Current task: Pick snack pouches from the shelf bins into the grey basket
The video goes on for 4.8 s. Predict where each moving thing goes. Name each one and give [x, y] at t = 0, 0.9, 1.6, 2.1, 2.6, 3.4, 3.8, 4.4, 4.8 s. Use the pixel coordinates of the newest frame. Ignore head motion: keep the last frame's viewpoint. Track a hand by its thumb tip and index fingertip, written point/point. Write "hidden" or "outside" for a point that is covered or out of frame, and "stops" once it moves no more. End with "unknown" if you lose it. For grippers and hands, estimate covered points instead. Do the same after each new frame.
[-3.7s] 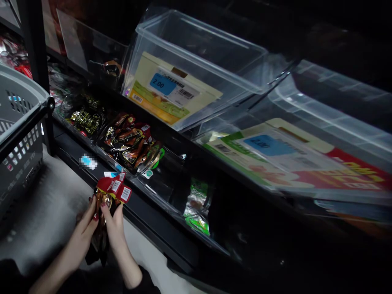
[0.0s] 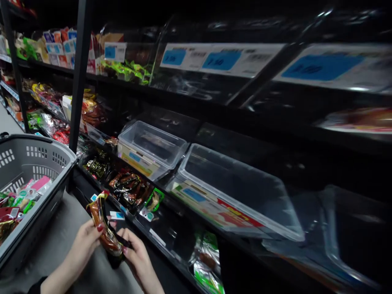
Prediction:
red and black snack pouch: [105, 227] [93, 243] [89, 239] [103, 243] [88, 227] [80, 234] [79, 235] [83, 237] [92, 232]
red and black snack pouch: hidden hidden hidden hidden hidden [122, 181] [120, 182] [104, 228] [103, 223]
left hand: [102, 227]/[110, 219] [94, 231]/[93, 207] [86, 227]/[94, 218] [95, 254]/[106, 241] [93, 228]/[92, 216] [83, 218]/[87, 212] [80, 220]/[75, 203] [92, 242]/[99, 244] [96, 253]/[103, 235]
right hand: [123, 242]/[125, 249] [100, 252]/[104, 254] [110, 238]/[104, 234] [121, 240]/[113, 234] [89, 258]/[85, 250] [118, 177]/[122, 177] [120, 179]/[121, 178] [107, 225]/[108, 219] [102, 234]/[102, 232]

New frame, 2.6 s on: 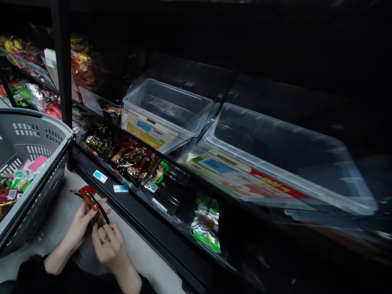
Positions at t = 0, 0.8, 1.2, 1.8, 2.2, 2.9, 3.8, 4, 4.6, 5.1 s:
red and black snack pouch: [92, 204] [84, 211] [84, 212] [87, 216] [96, 209] hidden [91, 223] hidden hidden hidden
red and black snack pouch: hidden [125, 155] [124, 156] [109, 206] [108, 200] [99, 220] [122, 230] [94, 224] [91, 219] [90, 223]
left hand: [97, 206]/[96, 193] [86, 197]/[90, 189] [83, 199]/[77, 182] [97, 220]/[106, 221] [103, 228]/[108, 211] [98, 223]/[109, 215] [93, 211]/[97, 197] [88, 205]/[96, 197] [92, 223]/[91, 192] [90, 221]/[99, 194]
right hand: [96, 232]/[91, 225] [120, 152]/[124, 152] [123, 154]/[125, 152] [112, 202]/[113, 196] [108, 212]/[107, 209] [105, 208]/[109, 208] [119, 207]/[113, 210] [104, 208]/[103, 211] [108, 193]/[108, 198] [124, 156]/[125, 151]

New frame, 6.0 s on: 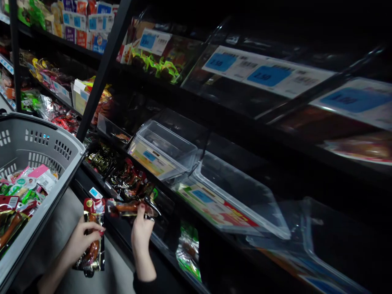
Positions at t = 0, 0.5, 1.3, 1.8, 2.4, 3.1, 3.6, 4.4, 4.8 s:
red and black snack pouch: [92, 237] [88, 230] [88, 245] [95, 246] [93, 239] [96, 242] hidden hidden hidden
red and black snack pouch: [131, 209] [120, 225] [103, 235] [113, 240] [152, 246] [105, 240] [97, 245] [95, 244] [91, 239]
left hand: [99, 230]/[104, 231] [99, 225]/[99, 221] [95, 227]/[100, 227] [106, 247]/[106, 250] [102, 235]/[103, 235] [106, 241]/[108, 237] [99, 239]/[104, 238] [104, 236]/[103, 231] [100, 228]/[89, 208]
right hand: [137, 203]/[136, 195] [130, 239]/[122, 228] [113, 234]/[113, 231] [121, 228]/[119, 233] [143, 231]/[137, 242] [110, 248]/[102, 240] [106, 247]/[108, 227] [107, 241]/[107, 232] [129, 187]/[127, 183]

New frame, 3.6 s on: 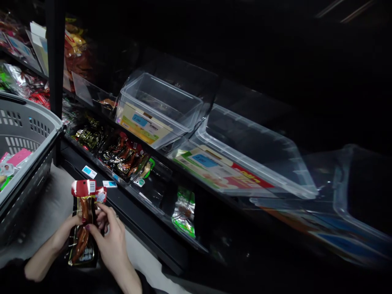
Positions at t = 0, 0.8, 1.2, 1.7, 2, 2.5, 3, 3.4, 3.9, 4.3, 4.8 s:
red and black snack pouch: [84, 224] [83, 222] [79, 217] [78, 217] [81, 231] [72, 228] [66, 228] [75, 222] [75, 214] [77, 213] [79, 215]
red and black snack pouch: hidden hidden [126, 153] [120, 156] [102, 197] [94, 223] [92, 214] [97, 220] [103, 214] [133, 213] [112, 207]
left hand: [86, 218]/[93, 216] [91, 215]/[91, 208] [86, 207]/[77, 188] [85, 204]/[91, 200] [92, 214]/[94, 206] [82, 202]/[85, 199] [77, 205]/[80, 200] [85, 204]/[89, 203] [81, 200]/[86, 200] [83, 202]/[87, 200] [86, 205]/[92, 203]
right hand: [94, 224]/[95, 205] [96, 217]/[96, 209] [120, 162]/[118, 158] [130, 151]/[131, 146] [125, 192]/[128, 185] outside/[98, 259] [112, 229]/[107, 221] [95, 233]/[94, 217] [104, 217]/[102, 205] [140, 212]/[124, 211] [108, 212]/[113, 206]

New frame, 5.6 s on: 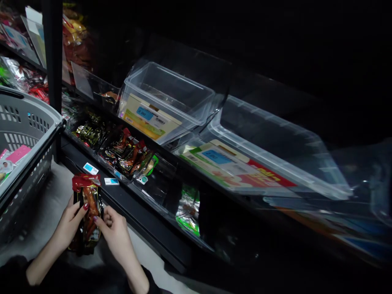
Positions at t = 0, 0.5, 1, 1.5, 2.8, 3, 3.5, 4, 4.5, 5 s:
red and black snack pouch: [91, 214] [82, 215] [81, 215] [82, 214] hidden hidden hidden hidden hidden hidden
red and black snack pouch: hidden hidden [126, 151] [124, 172] [78, 204] [80, 211] [87, 217] [89, 210] [95, 217] [96, 223]
bunch of red and black snack pouches: hidden hidden hidden hidden [87, 192] [91, 200] [97, 201] [89, 208] [80, 215] [78, 225]
left hand: [89, 205]/[93, 204] [88, 209]/[74, 184] [86, 206]/[67, 177] [86, 205]/[93, 202] [81, 200]/[91, 197] [85, 204]/[94, 201] [90, 210]/[96, 203] unknown
right hand: [96, 217]/[102, 222] [117, 187]/[113, 188] [124, 158]/[119, 154] [138, 186]/[138, 183] [72, 235]/[74, 217] [91, 223]/[86, 219] [99, 213]/[95, 213] [93, 222]/[93, 201] [97, 212]/[94, 211] [102, 219]/[104, 225]

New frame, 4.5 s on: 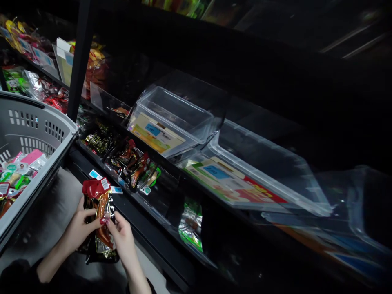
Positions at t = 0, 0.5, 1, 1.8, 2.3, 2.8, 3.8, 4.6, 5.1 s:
red and black snack pouch: [104, 222] [105, 228] [99, 250] outside hidden hidden hidden hidden hidden
bunch of red and black snack pouches: [90, 219] [88, 229] [64, 275] outside outside outside outside outside outside
red and black snack pouch: hidden hidden hidden hidden hidden hidden outside [117, 287] hidden
left hand: [104, 217]/[108, 209] [100, 226]/[103, 218] [68, 275]/[77, 241] outside outside/[99, 273] [85, 277]/[91, 265] outside/[92, 270] outside/[91, 272] outside/[92, 283]
right hand: [106, 218]/[102, 217] [111, 224]/[112, 231] unknown

